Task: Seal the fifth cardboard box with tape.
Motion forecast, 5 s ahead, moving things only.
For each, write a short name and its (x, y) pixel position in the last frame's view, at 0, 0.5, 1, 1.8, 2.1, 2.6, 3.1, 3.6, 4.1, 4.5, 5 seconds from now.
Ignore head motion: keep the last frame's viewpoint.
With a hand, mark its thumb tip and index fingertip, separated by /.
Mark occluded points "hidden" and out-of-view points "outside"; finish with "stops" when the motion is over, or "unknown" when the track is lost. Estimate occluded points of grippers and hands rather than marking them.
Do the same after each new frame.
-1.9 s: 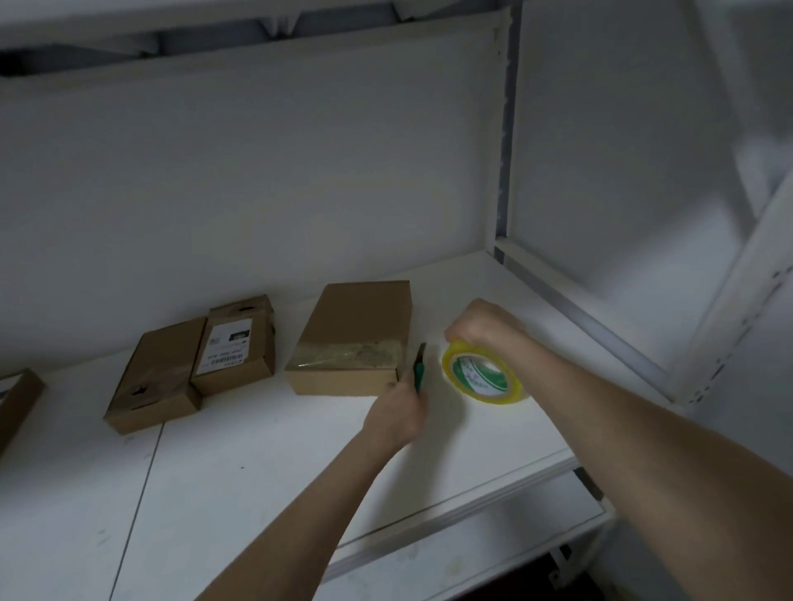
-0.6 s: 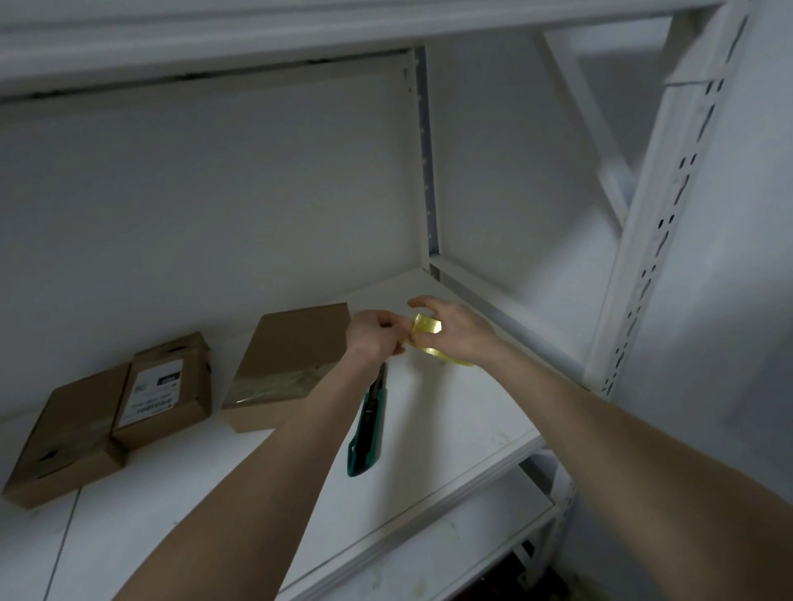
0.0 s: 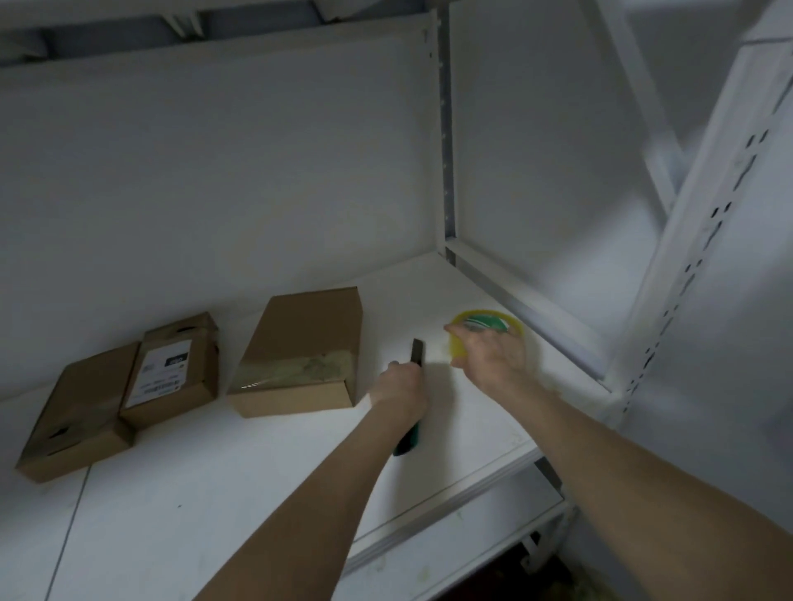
large taped cardboard box: (301, 351) (301, 351) (296, 355) (298, 387) stops
green and black utility knife: (410, 399) (423, 383) stops
left hand: (410, 390)/(406, 377) (276, 332)/(275, 327) (248, 375)/(261, 381) (218, 399)/(210, 393) (219, 389)/(210, 381) (211, 401)/(206, 395) (189, 423)/(184, 409) (206, 409)/(199, 399) (214, 412)/(205, 403) (227, 402)/(216, 394) (215, 400)/(210, 394)
right hand: (453, 353)/(446, 318) (310, 341)/(333, 309) (329, 338)/(356, 342) (319, 323)/(352, 301) (282, 377)/(308, 338) (257, 390)/(284, 349) (216, 410)/(245, 367) (276, 385)/(300, 347) (299, 368)/(325, 334) (263, 385)/(289, 345) (235, 396)/(264, 358)

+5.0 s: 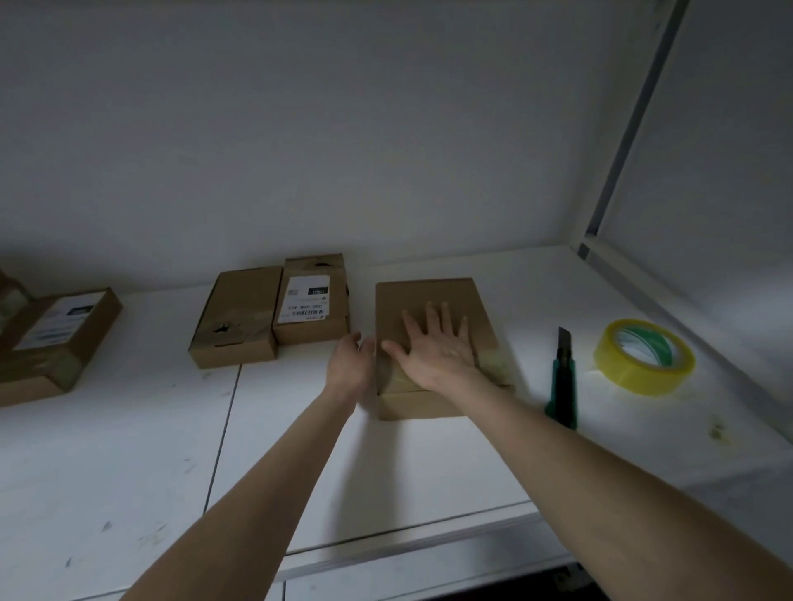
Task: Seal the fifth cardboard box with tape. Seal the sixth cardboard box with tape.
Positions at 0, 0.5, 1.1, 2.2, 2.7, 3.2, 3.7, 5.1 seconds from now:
large taped cardboard box: (436, 347) (436, 347) (433, 346) (60, 307) (74, 312) (68, 312) stops
small cardboard box with white shipping label: (311, 299) (311, 299) (311, 299) (311, 299) (311, 299) (311, 299) (337, 291) (449, 375)
small plain cardboard box with torn hole: (235, 316) (235, 316) (235, 316) (235, 316) (235, 316) (217, 316) (271, 308) (305, 309)
left hand: (366, 338)/(354, 331) (370, 339)/(367, 346) (399, 358)/(382, 330) outside outside (155, 325)/(161, 296) (277, 335)/(269, 316) (432, 374)/(416, 400)
right hand: (385, 339)/(407, 310) (437, 323)/(459, 298) (475, 343)/(499, 339) outside/(21, 321) (18, 318)/(43, 325) (191, 321)/(188, 340) (351, 310)/(401, 297) (475, 376)/(503, 387)

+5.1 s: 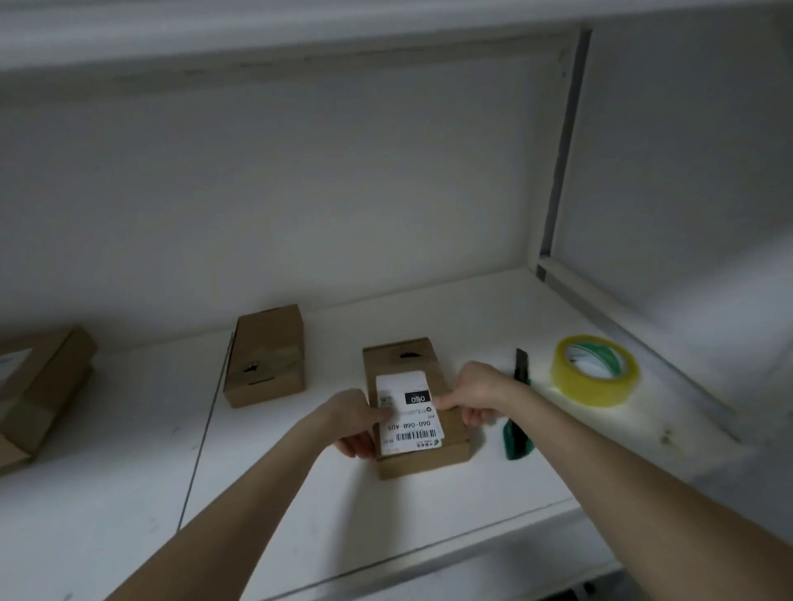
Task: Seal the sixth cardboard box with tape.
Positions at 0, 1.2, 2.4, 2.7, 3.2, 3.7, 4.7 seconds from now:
small cardboard box with white shipping label: (414, 406) (426, 443) (427, 458) (427, 456) (426, 457) (426, 458) (414, 455)
left hand: (392, 409)/(377, 436) (406, 380)/(396, 359) (406, 397)/(424, 382) (402, 391)/(406, 383) (407, 382)/(405, 373) (411, 395)/(415, 380) (489, 519)/(477, 413)
right hand: (433, 406)/(460, 414) (431, 408)/(445, 389) (424, 402)/(422, 395) (423, 402)/(432, 392) (425, 402)/(426, 398) (425, 399)/(423, 398) (498, 357)/(493, 370)

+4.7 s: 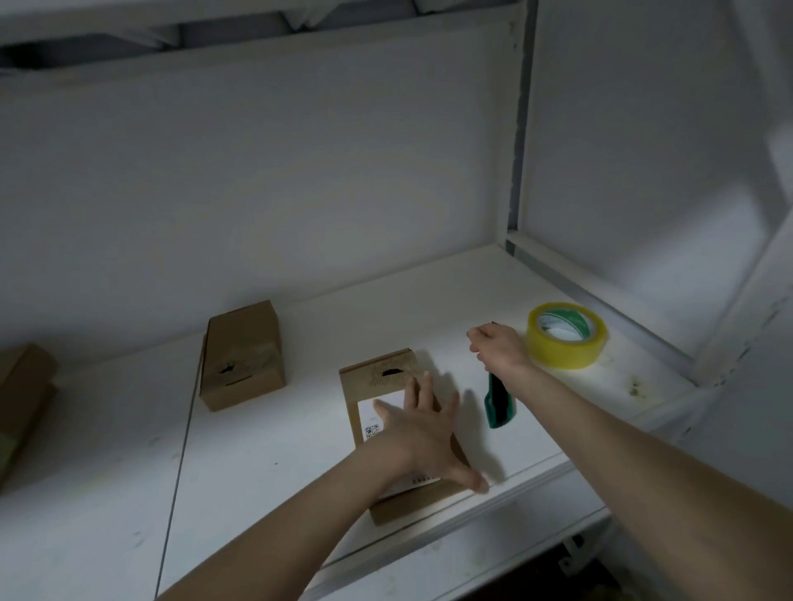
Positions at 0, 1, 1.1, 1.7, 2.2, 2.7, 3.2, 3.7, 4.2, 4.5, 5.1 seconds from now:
small cardboard box with white shipping label: (399, 434) (382, 358) (382, 358) (338, 359) (326, 362) stops
yellow roll of packing tape: (566, 335) (568, 329) (576, 317) (513, 305) (463, 351) (477, 378) (501, 374) (521, 351) (536, 353) stops
green and black utility knife: (498, 390) (529, 348) (536, 335) (532, 332) (532, 332) (532, 332) (532, 332) (532, 332) (532, 332) (545, 323) (545, 273)
strip of clear tape: hidden hidden hidden hidden hidden (416, 337) (409, 328) (434, 339) (445, 341) (454, 334) (447, 342)
left hand: (475, 484)/(457, 386) (522, 410)/(519, 375) (531, 392)/(522, 356) (392, 362)/(389, 350) (429, 317)/(432, 322) (389, 324)/(392, 331) (362, 305)/(367, 310) (379, 314)/(384, 323) (396, 323)/(403, 329) (413, 313)/(418, 319) (402, 325)/(407, 333)
right hand: (472, 330)/(469, 344) (562, 344)/(551, 324) (563, 333)/(558, 308) (499, 316)/(500, 289) (438, 350)/(449, 353) (452, 347)/(483, 364) (471, 341)/(491, 357) (485, 347)/(499, 326) (543, 310)/(540, 313) (548, 330)/(551, 335) (519, 304)/(530, 292)

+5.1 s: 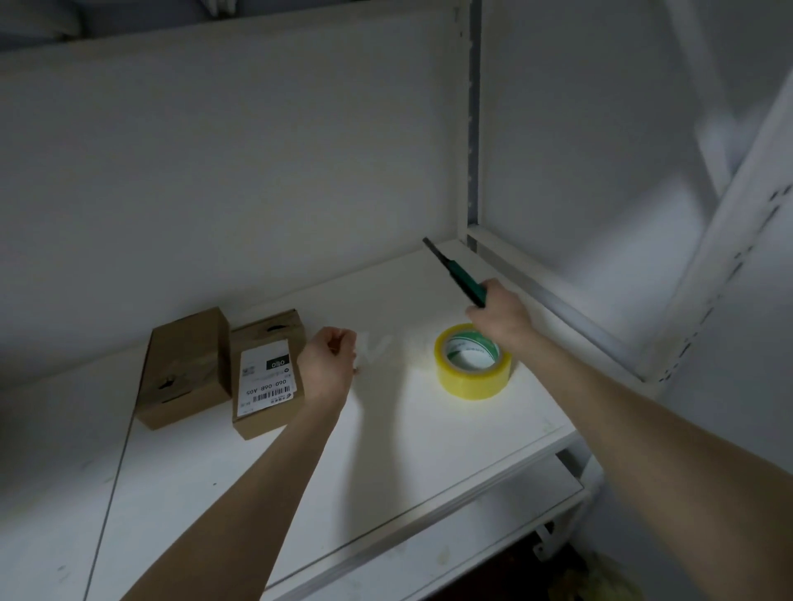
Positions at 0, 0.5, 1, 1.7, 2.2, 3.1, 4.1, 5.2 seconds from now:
green and black utility knife: (466, 281) (436, 356) (435, 410) (429, 431) (426, 417) (447, 362) (486, 373) (505, 384)
strip of clear tape: (393, 348) (398, 376) (397, 380) (393, 380) (399, 380) (410, 362) (401, 357) (431, 356)
left hand: (346, 332)/(351, 340) (347, 378)/(353, 381) (343, 380)/(349, 383) (347, 378)/(354, 382) (358, 380)/(368, 382) (369, 368)/(380, 369) (354, 341)/(363, 343) (397, 335)/(407, 339)
right hand: (467, 305)/(480, 292) (450, 366)/(477, 338) (456, 391)/(468, 375) (450, 400)/(444, 361) (443, 386)/(435, 350) (469, 355)/(456, 331) (482, 356)/(487, 343) (493, 343)/(505, 340)

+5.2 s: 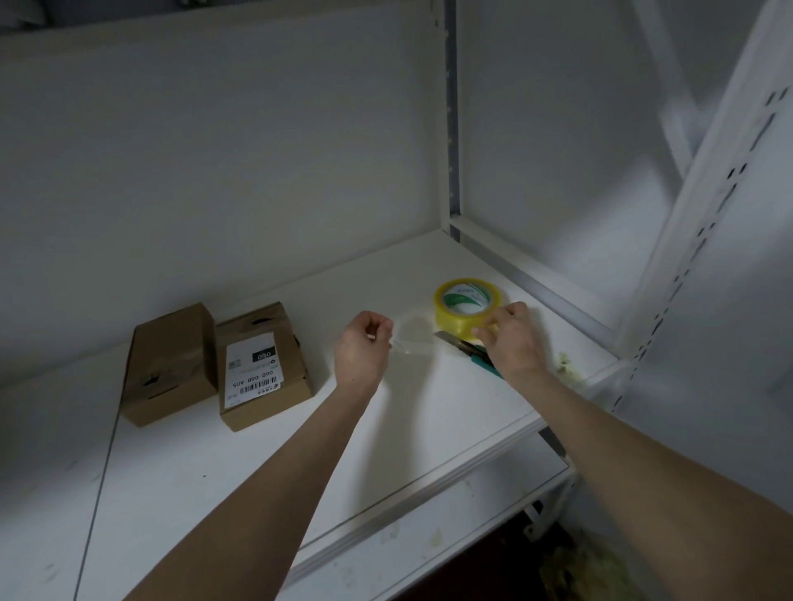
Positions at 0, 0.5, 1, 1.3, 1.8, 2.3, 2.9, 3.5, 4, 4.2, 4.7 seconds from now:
strip of clear tape: (415, 341) (409, 338) (399, 332) (390, 330) (308, 306) (257, 329) (308, 347) (311, 300) (309, 283) (308, 296) (309, 346)
left hand: (381, 322)/(391, 325) (376, 321)/(385, 323) (358, 314)/(366, 317) (344, 313)/(350, 317) (262, 310)/(269, 317) (227, 339)/(229, 346) (264, 345)/(266, 353) (279, 301)/(278, 312) (294, 301)/(309, 314) (277, 312)/(276, 312) (279, 349)/(274, 357)
right hand: (476, 328)/(487, 325) (497, 321)/(502, 320) (494, 306)/(497, 315) (485, 294)/(495, 291) (341, 309)/(349, 310) (285, 329)/(289, 330) (341, 334)/(352, 338) (329, 279)/(341, 283) (313, 259)/(325, 269) (331, 279)/(342, 286) (340, 332)/(354, 344)

